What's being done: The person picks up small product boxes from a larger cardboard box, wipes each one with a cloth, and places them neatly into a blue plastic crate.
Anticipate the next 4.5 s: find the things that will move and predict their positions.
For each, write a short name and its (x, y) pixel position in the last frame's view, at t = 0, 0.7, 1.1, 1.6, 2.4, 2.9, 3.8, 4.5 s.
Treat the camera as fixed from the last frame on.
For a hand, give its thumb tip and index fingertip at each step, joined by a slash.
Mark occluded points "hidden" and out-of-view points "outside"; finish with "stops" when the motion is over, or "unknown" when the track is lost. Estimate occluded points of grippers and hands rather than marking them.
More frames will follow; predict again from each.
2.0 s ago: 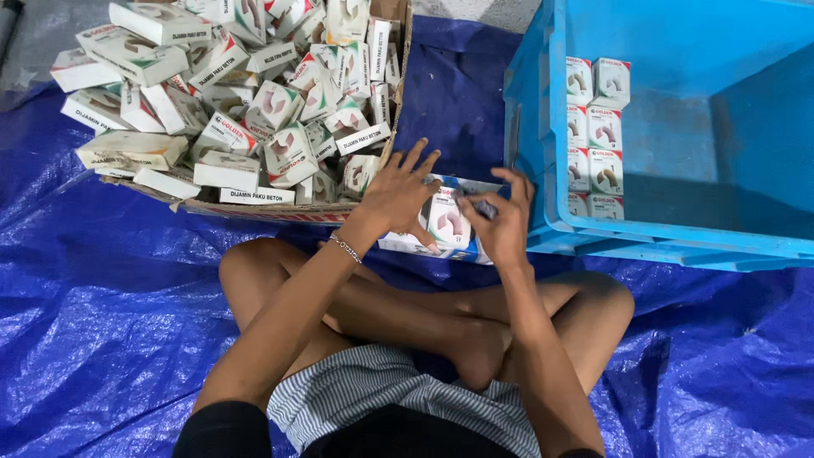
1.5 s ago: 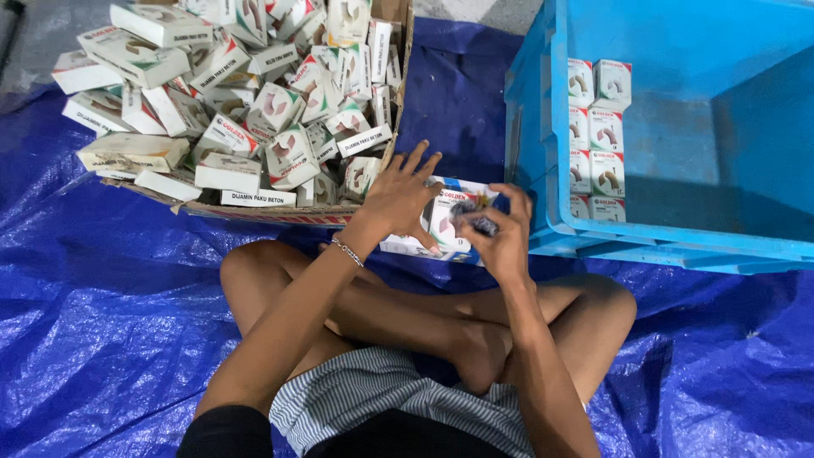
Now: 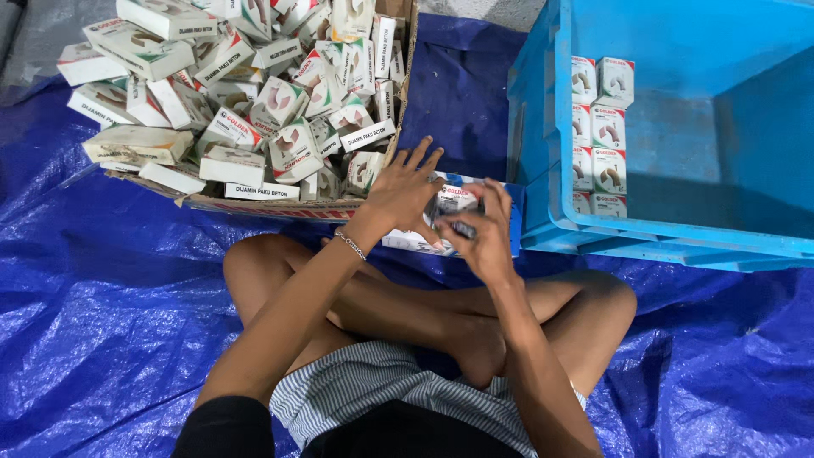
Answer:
dark patterned cloth: (460, 226) (466, 236) (464, 209) (476, 205) (461, 229) (465, 209) (469, 223) (483, 199)
left hand: (436, 250)/(440, 184) (440, 251)/(443, 186) (439, 252)/(440, 186) (442, 253)/(444, 184) (442, 252)/(443, 186) (442, 253)/(444, 184) (436, 248)/(443, 183) (441, 233)/(448, 191)
right hand: (436, 222)/(442, 219) (444, 239)/(452, 232) (441, 207)/(449, 204) (455, 198)/(464, 197) (437, 233)/(446, 228) (442, 213)/(449, 209) (448, 226)/(454, 218) (474, 200)/(485, 199)

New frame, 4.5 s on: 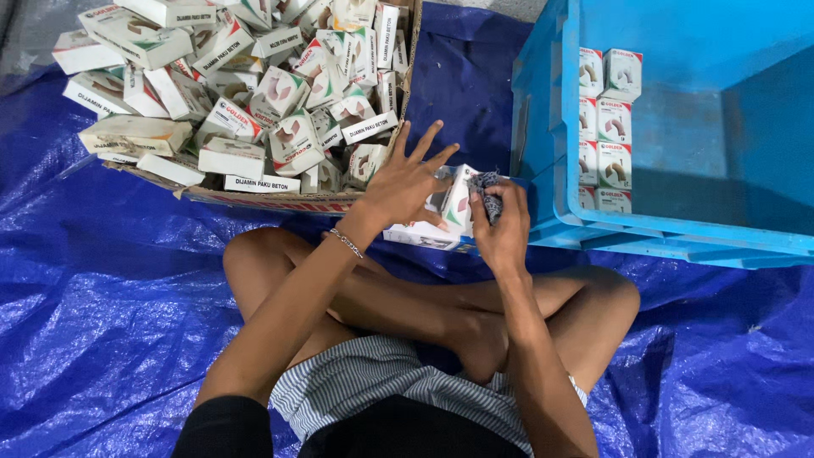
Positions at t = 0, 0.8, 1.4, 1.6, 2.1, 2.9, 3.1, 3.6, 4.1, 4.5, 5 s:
dark patterned cloth: (486, 195) (484, 204) (498, 191) (484, 185) (476, 212) (480, 205) (481, 200) (487, 189) (483, 193) (486, 190) (484, 197)
left hand: (442, 229)/(450, 186) (453, 240)/(458, 167) (448, 245)/(455, 164) (447, 249)/(454, 165) (448, 249)/(460, 169) (446, 245)/(461, 170) (446, 246)/(461, 170) stops
right hand: (476, 196)/(488, 194) (466, 186)/(463, 167) (483, 183)/(482, 166) (465, 179)/(468, 161) (449, 224)/(448, 209) (453, 217)/(454, 201) (459, 205)/(462, 190) (468, 188)/(474, 173) (467, 190)/(469, 176) stops

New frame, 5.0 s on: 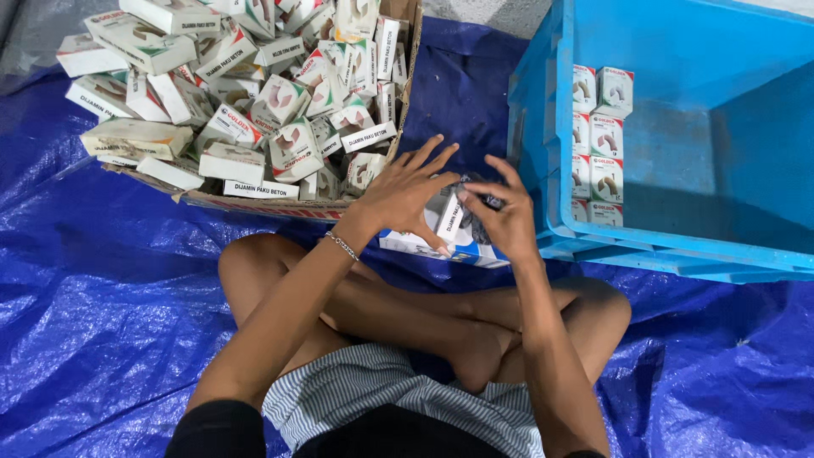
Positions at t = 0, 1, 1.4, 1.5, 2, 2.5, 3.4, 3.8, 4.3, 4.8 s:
dark patterned cloth: (481, 207) (483, 212) (477, 218) (482, 217) (484, 220) (484, 227) (465, 228) (464, 202) (471, 201) (482, 212)
left hand: (443, 260)/(457, 181) (443, 260)/(460, 180) (442, 260)/(460, 180) (443, 258)/(460, 180) (441, 260)/(462, 181) (438, 251)/(460, 182) (444, 247)/(440, 180) stops
right hand: (461, 198)/(464, 185) (464, 204)/(468, 189) (455, 216)/(460, 198) (465, 202)/(470, 187) (465, 201)/(471, 187) (484, 197)/(487, 190) (446, 225)/(441, 220) (446, 204)/(450, 192) (457, 200)/(459, 193) (463, 214)/(480, 186)

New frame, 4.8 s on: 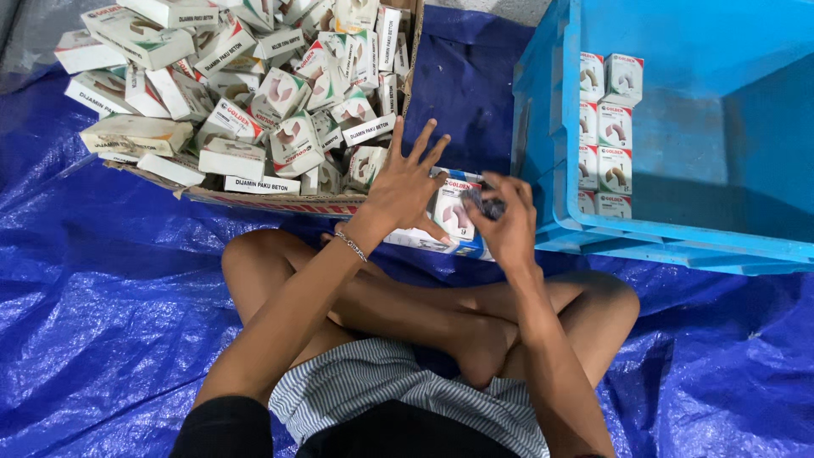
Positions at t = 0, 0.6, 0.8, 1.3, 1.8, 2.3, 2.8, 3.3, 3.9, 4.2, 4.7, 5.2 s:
dark patterned cloth: (485, 205) (485, 202) (464, 199) (480, 194) (482, 202) (483, 221) (470, 226) (457, 212) (462, 214) (486, 204) (477, 220) (467, 222)
right hand: (465, 207)/(483, 178) (463, 200)/(482, 182) (445, 194)/(460, 168) (462, 187)/(485, 160) (465, 199)/(484, 174) (461, 219)/(479, 198) (446, 232)/(460, 204) (440, 216)/(451, 190) (442, 220)/(456, 198) (465, 202)/(483, 193) (457, 220)/(467, 212) (446, 225)/(449, 216)

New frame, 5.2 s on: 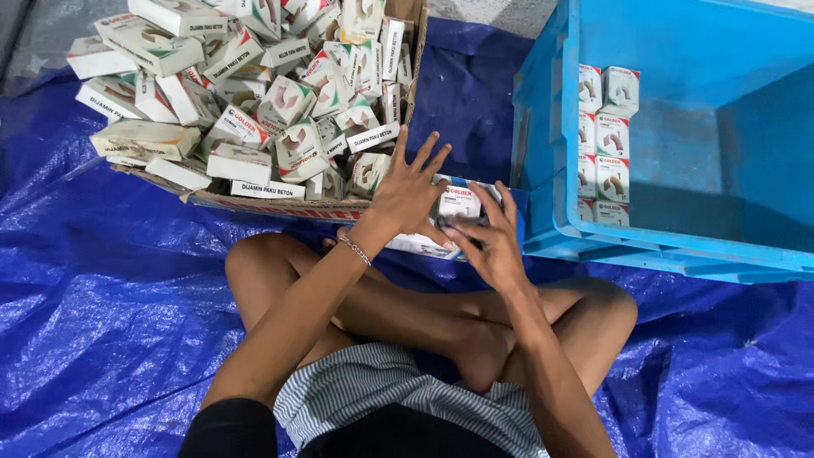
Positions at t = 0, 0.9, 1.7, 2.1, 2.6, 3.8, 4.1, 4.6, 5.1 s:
small white Golden cable clips box: (459, 212) (459, 212) (450, 202) (484, 183) (594, 131) hidden hidden hidden hidden
dark patterned cloth: (468, 229) (493, 218) (488, 212) (484, 227) stops
left hand: (452, 251)/(444, 184) (450, 247)/(444, 186) (440, 235)/(433, 169) (467, 225)/(463, 149) (574, 180)/(567, 102) (567, 147)/(565, 133) (569, 148)/(565, 138) (591, 125)/(590, 134) (515, 113)/(515, 119)
right hand: (448, 231)/(450, 222) (464, 234)/(472, 226) (476, 202)/(481, 191) (478, 231)/(511, 148) (602, 184)/(616, 94) (567, 138)/(562, 125) (564, 142)/(563, 131) (609, 137)/(603, 134) (527, 120)/(531, 123)

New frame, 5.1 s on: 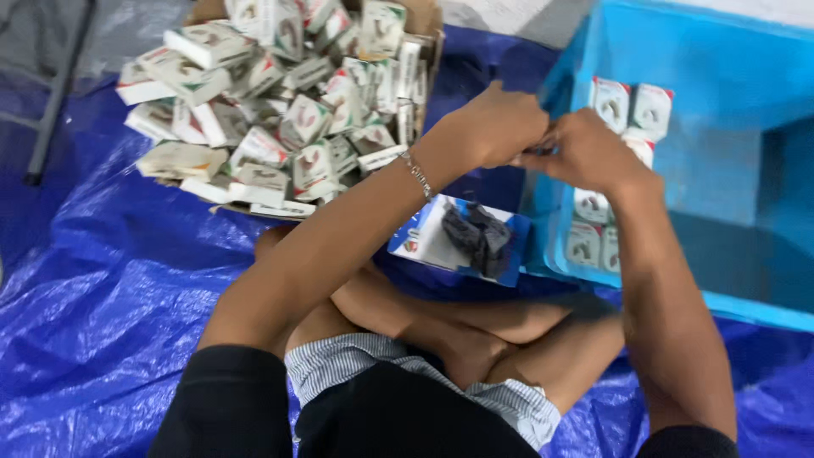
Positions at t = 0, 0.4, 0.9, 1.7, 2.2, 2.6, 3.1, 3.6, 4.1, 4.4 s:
dark patterned cloth: (477, 237) (477, 237) (477, 237) (477, 237) (477, 237) (479, 233) (481, 229) (488, 219) (460, 211) (445, 224)
small white Golden cable clips box: (382, 158) hidden hidden (395, 120) (427, 196) (430, 226) (435, 224) (442, 224) (442, 227) (435, 232)
left hand: (513, 145)/(511, 152) (393, 143)/(396, 133) (377, 166)/(372, 147) (393, 130)/(348, 117) (406, 229)/(423, 153) (418, 249)/(431, 187) (417, 253)/(435, 192) (421, 252)/(435, 191) (432, 249)/(436, 193) (432, 251)/(435, 193)
right hand: (516, 161)/(522, 162) (396, 164)/(392, 148) (407, 148)/(404, 161) (378, 144)/(388, 76) (418, 239)/(428, 144) (428, 262)/(436, 174) (494, 235)/(484, 223) (468, 216)/(479, 224) (448, 214)/(472, 199) (434, 231)/(446, 209)

